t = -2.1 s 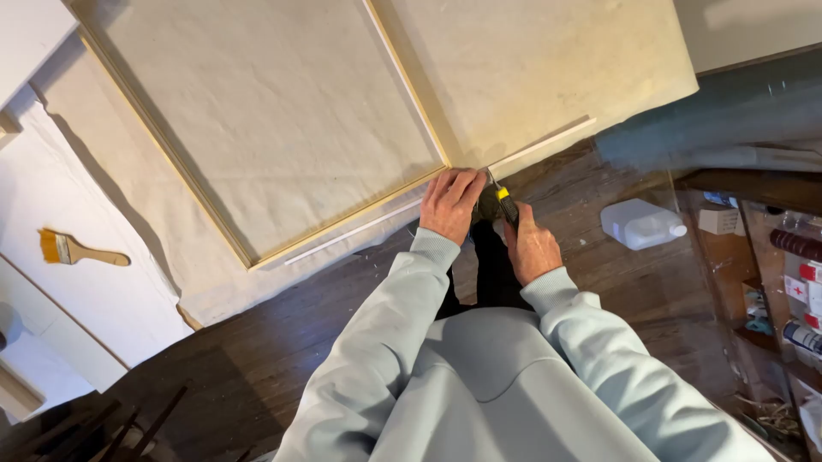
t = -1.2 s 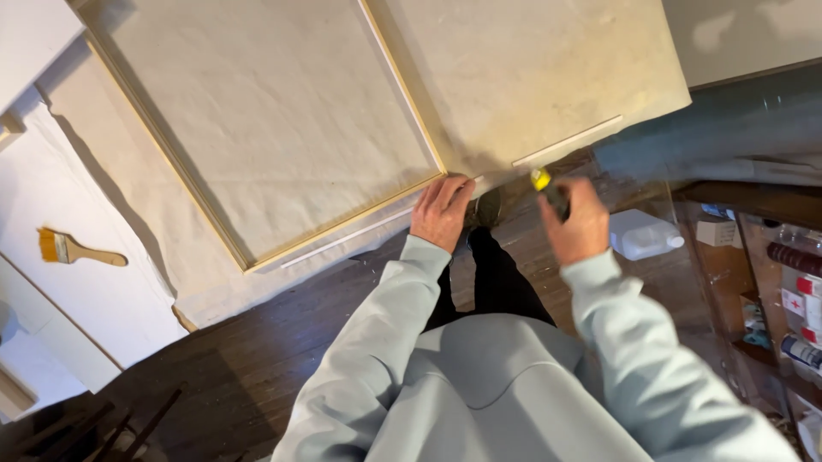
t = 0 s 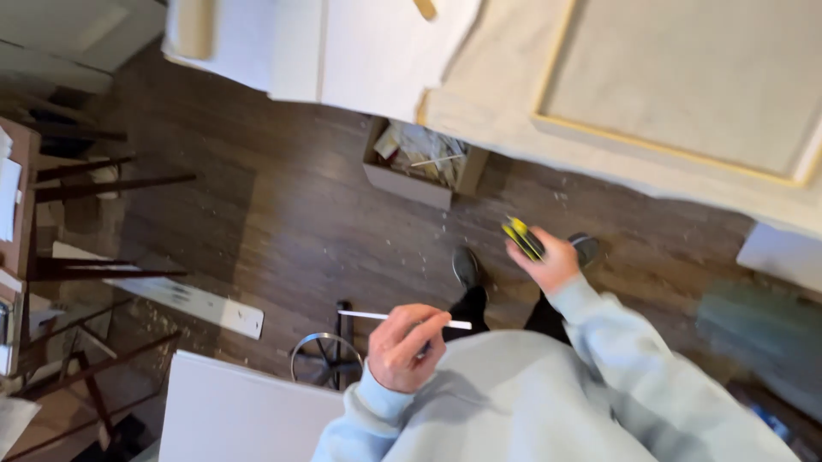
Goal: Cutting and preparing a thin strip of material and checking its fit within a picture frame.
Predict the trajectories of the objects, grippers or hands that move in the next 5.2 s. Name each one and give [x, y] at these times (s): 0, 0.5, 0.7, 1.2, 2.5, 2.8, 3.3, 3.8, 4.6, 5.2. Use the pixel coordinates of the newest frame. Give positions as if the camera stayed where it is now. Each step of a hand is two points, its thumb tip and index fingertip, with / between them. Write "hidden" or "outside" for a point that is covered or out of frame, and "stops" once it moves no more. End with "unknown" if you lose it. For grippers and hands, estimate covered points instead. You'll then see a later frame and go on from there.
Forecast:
yellow and black utility knife: [523, 239] [487, 251] [493, 220] [441, 101] [210, 129] stops
long thin white strip: [405, 320] [412, 284] [435, 246] [361, 245] [133, 267] [148, 250] [170, 257] [168, 250] [163, 231] [169, 233]
left hand: [436, 331]/[446, 318] [413, 286]/[418, 271] [424, 265]/[431, 247] [359, 262]/[364, 244] [164, 271]/[153, 260] [177, 263]/[149, 254] [206, 264]/[177, 256] [202, 263]/[179, 257] [166, 249]/[165, 236] [173, 245]/[174, 234]
right hand: [512, 251]/[523, 240] [440, 276]/[451, 250] [438, 242]/[449, 225] [437, 122]/[447, 85] [113, 271]/[100, 263] [144, 265]/[129, 251] [159, 257]/[138, 255] [150, 265]/[147, 258] [167, 226]/[160, 223] [168, 225]/[167, 220]

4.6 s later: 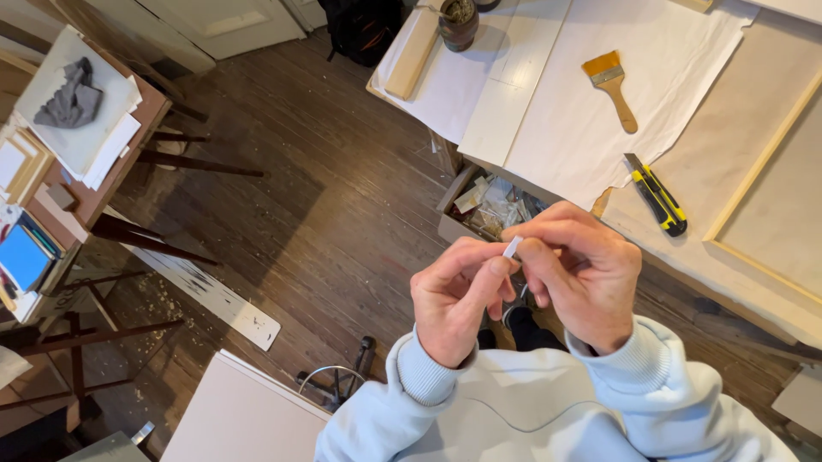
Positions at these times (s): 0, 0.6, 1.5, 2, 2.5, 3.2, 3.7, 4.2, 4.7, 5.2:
long thin white strip: [511, 249] [516, 253] [527, 256] [531, 256] [512, 257] [514, 245] [509, 240] [511, 241] [510, 241] [507, 247]
left hand: [502, 265]/[509, 254] [513, 265]/[519, 256] [513, 269]/[526, 256] [513, 271]/[522, 256] [503, 263]/[512, 250] [501, 259]/[508, 245] [499, 255]/[506, 240] [503, 256]/[508, 240] [502, 256]/[508, 240] [499, 264]/[506, 249]
right hand: [521, 246]/[516, 241] [518, 245]/[526, 241] [537, 243]/[524, 244] [500, 269]/[525, 248] [521, 244]/[513, 245] [531, 240]/[514, 246] [524, 236]/[507, 239] [523, 235]/[508, 238] [518, 245]/[510, 239] [509, 255]/[507, 242]

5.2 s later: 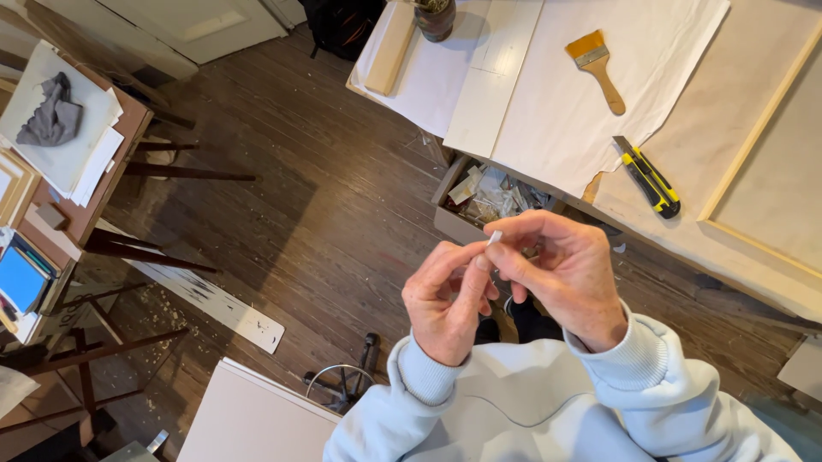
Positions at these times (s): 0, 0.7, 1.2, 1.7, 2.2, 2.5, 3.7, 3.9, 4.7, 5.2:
long thin white strip: [493, 240] [498, 245] [493, 253] [495, 256] [513, 266] [516, 274] [511, 267] [510, 253] [509, 249] [504, 263]
left hand: [486, 258]/[491, 242] [489, 260]/[494, 246] [488, 265]/[492, 248] [491, 279]/[495, 253] [503, 286]/[515, 266] [508, 291]/[518, 270] [507, 284]/[512, 267] [500, 279]/[507, 260] stops
right hand: [495, 248]/[493, 235] [505, 244]/[497, 244] [505, 241]/[494, 247] [506, 258]/[509, 239] [519, 272]/[526, 275] [545, 277]/[527, 267] [516, 257]/[514, 256] [510, 268]/[505, 252] [506, 266]/[504, 246] [510, 255]/[507, 251]

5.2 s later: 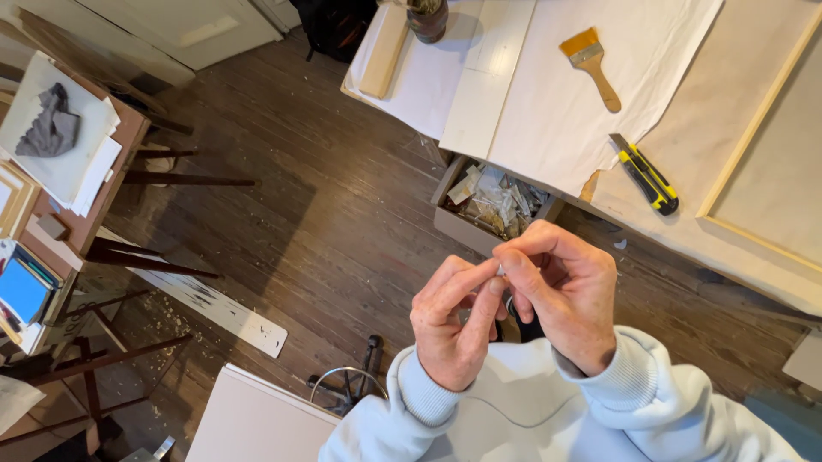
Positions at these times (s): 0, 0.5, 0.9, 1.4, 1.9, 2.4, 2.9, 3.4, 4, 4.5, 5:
long thin white strip: [501, 269] [507, 265] [504, 271] [503, 262] [504, 261] [506, 267] [504, 267] [509, 269] [515, 273] [520, 266] [525, 271]
left hand: [500, 285]/[503, 265] [497, 285]/[507, 268] [501, 286]/[508, 268] [495, 283]/[501, 261] [501, 283]/[502, 263] [501, 284]/[503, 268] [500, 285]/[501, 269] [498, 292]/[504, 271] [511, 290]/[519, 274] [510, 292]/[516, 270] [506, 288]/[523, 271]
right hand: [507, 261]/[504, 257] [521, 270]/[508, 254] [512, 265]/[506, 257] [515, 276]/[501, 252] [509, 270]/[502, 258] [515, 269]/[507, 264] [513, 270]/[505, 265] [529, 270]/[510, 260] [519, 267]/[519, 262] [512, 289]/[516, 264] [548, 270]/[529, 260]

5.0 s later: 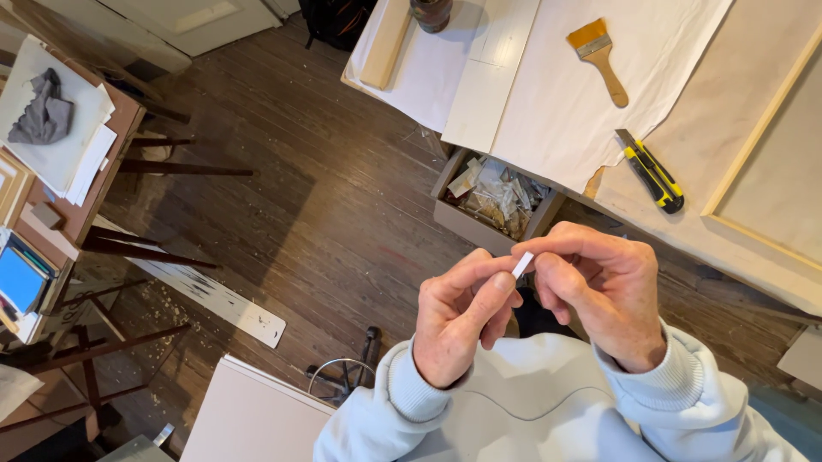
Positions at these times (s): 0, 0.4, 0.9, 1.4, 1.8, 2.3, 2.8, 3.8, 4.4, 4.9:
long thin white strip: [521, 266] [515, 261] [510, 258] [507, 246] [507, 244] [502, 250] [497, 249] [454, 239] [375, 250] [245, 294]
left hand: [502, 282]/[520, 265] [507, 279]/[515, 263] [500, 280]/[512, 263] [499, 272]/[505, 255] [502, 270]/[505, 250] [502, 272]/[504, 252] [489, 271]/[497, 247] [457, 262]/[453, 242] [340, 246]/[332, 227] [176, 318]/[165, 314]
right hand: [545, 265]/[526, 254] [525, 250]/[516, 246] [532, 269]/[508, 247] [510, 260]/[505, 241] [509, 258]/[503, 239] [511, 254]/[505, 242] [507, 260]/[498, 231] [461, 256]/[463, 242] [438, 233]/[436, 229] [465, 201]/[465, 200]

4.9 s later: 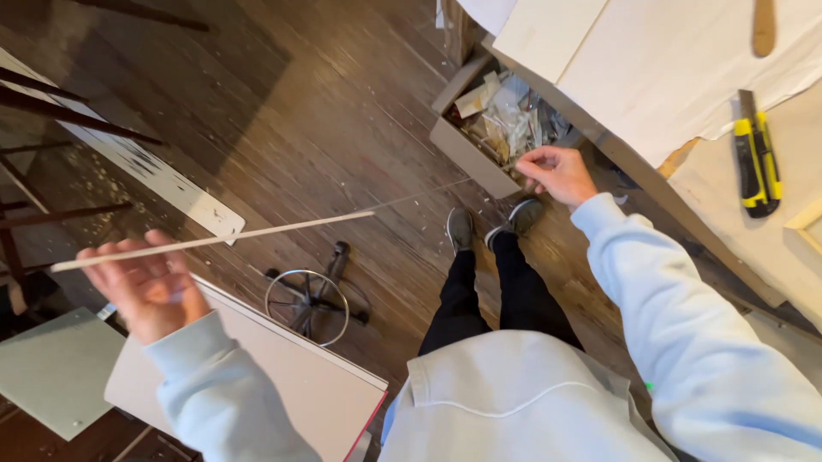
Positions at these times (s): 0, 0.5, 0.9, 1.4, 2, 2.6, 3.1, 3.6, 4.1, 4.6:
yellow and black utility knife: [755, 157] [755, 157] [755, 157] [755, 157] [755, 157] [768, 205] [709, 459] outside outside outside
long thin white strip: [214, 240] [200, 248] [215, 252] [209, 255] [259, 244] [522, 266] [593, 393] [645, 451] outside outside
clear tape backing film: [437, 189] [443, 158] hidden hidden hidden hidden hidden hidden hidden hidden
left hand: [102, 266]/[82, 255] [125, 291]/[101, 285] [102, 297]/[106, 280] [135, 272]/[118, 268] [246, 252]/[246, 236] [524, 276]/[538, 267] [646, 454]/[671, 458] outside outside outside
right hand: [521, 169]/[519, 166] [539, 131]/[540, 127] [545, 130]/[546, 128] [546, 134]/[545, 122] [542, 184]/[545, 176] [749, 197]/[778, 173] [676, 451]/[710, 442] outside outside outside

